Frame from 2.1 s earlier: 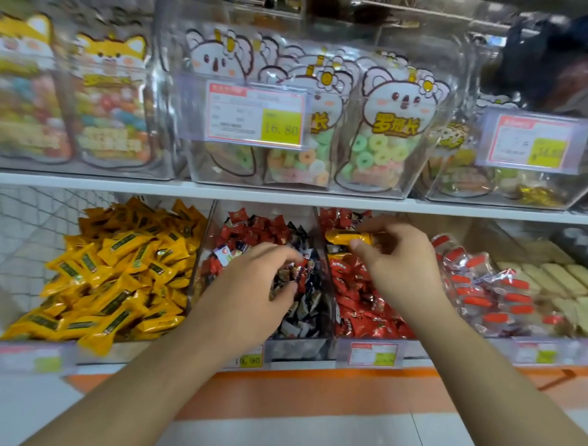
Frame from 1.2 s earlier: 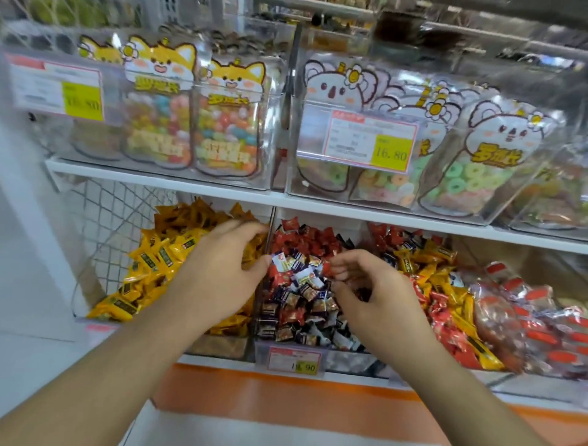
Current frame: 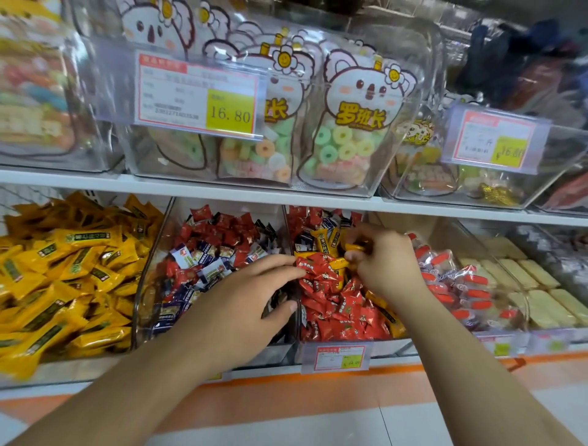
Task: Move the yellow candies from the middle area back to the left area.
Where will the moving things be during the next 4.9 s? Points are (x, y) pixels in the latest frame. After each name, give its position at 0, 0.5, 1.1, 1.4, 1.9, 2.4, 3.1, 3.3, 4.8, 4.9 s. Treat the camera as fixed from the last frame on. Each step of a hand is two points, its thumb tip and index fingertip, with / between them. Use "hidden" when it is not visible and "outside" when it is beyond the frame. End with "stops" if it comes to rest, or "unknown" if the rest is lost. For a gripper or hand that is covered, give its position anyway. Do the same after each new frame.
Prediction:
yellow wrapped candy: (355, 246) (305, 259) (289, 277) (288, 275) (266, 267) (141, 248) hidden hidden hidden hidden
yellow wrapped candy: (339, 264) (342, 262) (344, 260) (348, 257) (317, 239) (158, 260) hidden hidden hidden hidden
left hand: (300, 296)/(314, 261) (306, 277)/(304, 234) (298, 285)/(301, 270) (295, 284)/(299, 269) (274, 277)/(272, 268) (142, 263)/(151, 257) (49, 260)/(38, 202) (86, 252)/(89, 213) (324, 290)/(331, 269) (328, 283)/(336, 265)
right hand: (353, 254)/(348, 244) (320, 257)/(319, 243) (348, 263)/(344, 244) (354, 257)/(350, 244) (325, 245)/(326, 230) (151, 266)/(140, 249) (127, 236)/(110, 220) (165, 244)/(151, 231) (384, 275)/(384, 251) (384, 268)/(389, 243)

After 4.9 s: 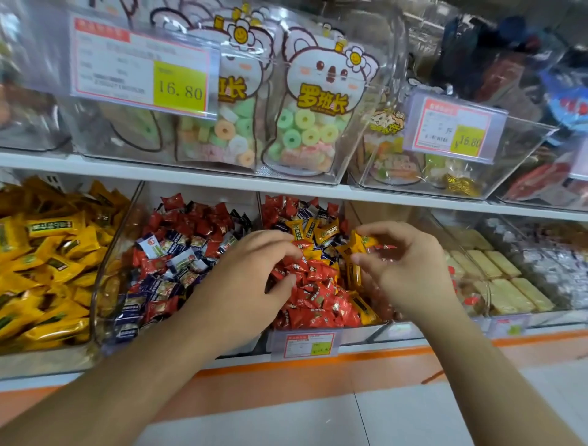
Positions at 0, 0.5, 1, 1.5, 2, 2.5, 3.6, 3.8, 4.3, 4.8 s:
pair of yellow wrapped candies: (358, 248) (282, 251) (240, 240) (236, 243) (226, 242) (135, 232) hidden hidden hidden hidden
yellow wrapped candy: hidden hidden hidden hidden (290, 236) (199, 223) hidden hidden hidden hidden
left hand: (297, 271)/(306, 253) (303, 277)/(301, 248) (256, 256)/(251, 230) (252, 257)/(250, 227) (242, 257)/(236, 224) (156, 251)/(145, 216) (85, 260)/(86, 211) (89, 247)/(92, 212) (168, 226)/(177, 206) (274, 261)/(274, 224)
right hand: (354, 257)/(358, 232) (289, 256)/(296, 249) (280, 261)/(278, 241) (292, 236)/(285, 229) (293, 243)/(292, 227) (194, 235)/(204, 236) (132, 241)/(120, 216) (161, 245)/(152, 223) (268, 236)/(263, 222) (298, 237)/(295, 223)

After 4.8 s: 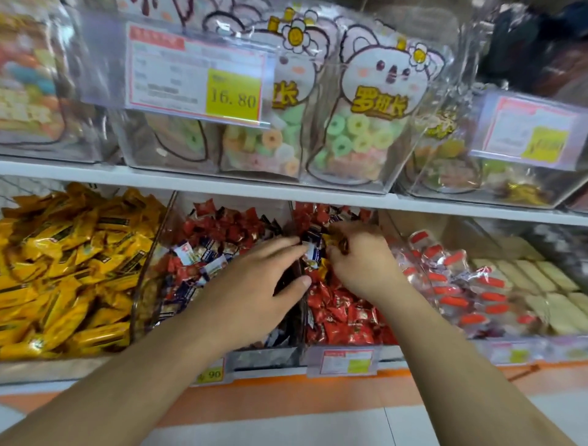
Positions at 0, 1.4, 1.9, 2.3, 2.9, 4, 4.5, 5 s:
yellow wrapped candy: (333, 243) (302, 255) (301, 253) (305, 244) (299, 248) (111, 230) hidden hidden
yellow wrapped candy: hidden (343, 242) (346, 243) (312, 258) (307, 268) (131, 252) hidden hidden
yellow wrapped candy: hidden hidden hidden hidden (353, 249) (178, 244) hidden hidden
left hand: (311, 273)/(309, 232) (307, 261)/(309, 239) (308, 260)/(310, 249) (315, 256)/(303, 239) (306, 262)/(294, 243) (130, 241)/(115, 224) (73, 248)/(52, 196) (237, 258)/(244, 220)
right hand: (333, 246)/(329, 231) (347, 245)/(345, 223) (362, 237)/(356, 228) (331, 246)/(330, 233) (349, 254)/(355, 227) (196, 238)/(187, 238) (143, 246)/(137, 212) (333, 244)/(321, 237)

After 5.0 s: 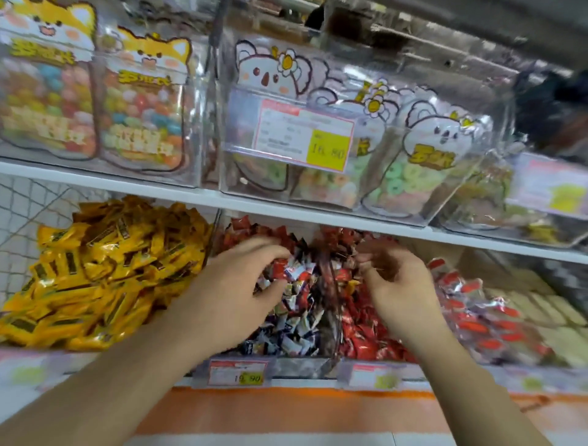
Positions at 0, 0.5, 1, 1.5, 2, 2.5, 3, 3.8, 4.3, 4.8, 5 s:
yellow wrapped candy: hidden (359, 287) (370, 269) (355, 285) (355, 284) (327, 271) (138, 232) hidden hidden hidden hidden
yellow wrapped candy: hidden hidden hidden (385, 290) (387, 290) (342, 282) hidden hidden hidden hidden hidden
left hand: (289, 273)/(294, 240) (355, 295)/(350, 264) (361, 291)/(359, 259) (362, 294)/(363, 274) (362, 290)/(363, 273) (333, 282)/(329, 264) (160, 234)/(142, 218) (340, 289)/(341, 263) (387, 306)/(385, 282) (385, 306)/(383, 287) (393, 295)/(385, 266)
right hand: (366, 265)/(356, 259) (361, 293)/(356, 284) (384, 262)/(387, 262) (394, 291)/(386, 283) (408, 279)/(401, 282) (367, 268)/(360, 271) (271, 264)/(266, 267) (412, 278)/(405, 281) (410, 304)/(395, 293) (419, 288)/(414, 294) (424, 271)/(419, 276)

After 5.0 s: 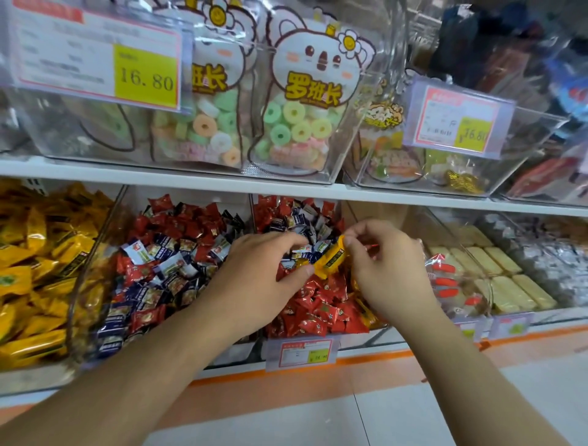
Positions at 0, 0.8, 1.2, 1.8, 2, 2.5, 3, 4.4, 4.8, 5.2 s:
yellow wrapped candy: (330, 258) (266, 242) (243, 241) (24, 222) hidden hidden hidden hidden hidden hidden
yellow wrapped candy: hidden (301, 255) (263, 255) hidden hidden hidden hidden hidden hidden hidden
yellow wrapped candy: hidden hidden hidden hidden hidden hidden hidden (303, 269) (303, 267) (274, 256)
yellow wrapped candy: hidden hidden hidden hidden hidden hidden hidden hidden (338, 257) (292, 264)
left hand: (316, 265)/(310, 235) (272, 247)/(270, 233) (247, 246)/(246, 237) (47, 235)/(27, 197) (38, 233)/(15, 182) (216, 246)/(220, 220) (319, 279)/(321, 254) (310, 280)/(306, 255) (313, 279)/(310, 259) (287, 268)/(286, 251)
right hand: (351, 236)/(345, 241) (309, 244)/(305, 245) (287, 235)/(279, 237) (169, 242)/(154, 244) (182, 246)/(164, 247) (323, 240)/(313, 237) (360, 273)/(355, 258) (343, 266)/(334, 266) (365, 250)/(356, 253) (310, 246)/(304, 254)

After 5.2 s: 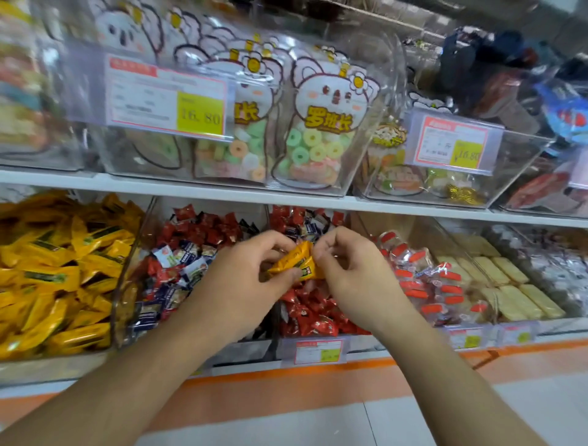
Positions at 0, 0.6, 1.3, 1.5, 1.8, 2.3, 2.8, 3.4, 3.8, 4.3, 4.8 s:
yellow wrapped candy: (290, 259) (48, 218) hidden hidden hidden hidden hidden hidden hidden hidden hidden
yellow wrapped candy: hidden (371, 316) (371, 316) (371, 316) (371, 316) (371, 316) (372, 320) (357, 276) (283, 264) hidden hidden
left hand: (302, 270)/(302, 255) (72, 221)/(60, 207) (265, 261)/(270, 237) (332, 284)/(341, 268) (374, 331)/(376, 321) (359, 314)/(350, 319) (374, 318)/(384, 304) (357, 276)/(364, 266) (288, 264)/(285, 257) (71, 226)/(57, 213) (218, 245)/(222, 221)
right hand: (322, 251)/(317, 258) (215, 247)/(202, 246) (350, 242)/(339, 242) (375, 264)/(368, 265) (389, 293)/(377, 290) (402, 292)/(388, 290) (406, 283)/(392, 283) (383, 282)/(373, 272) (294, 281)/(294, 274) (223, 281)/(206, 275) (324, 250)/(316, 248)

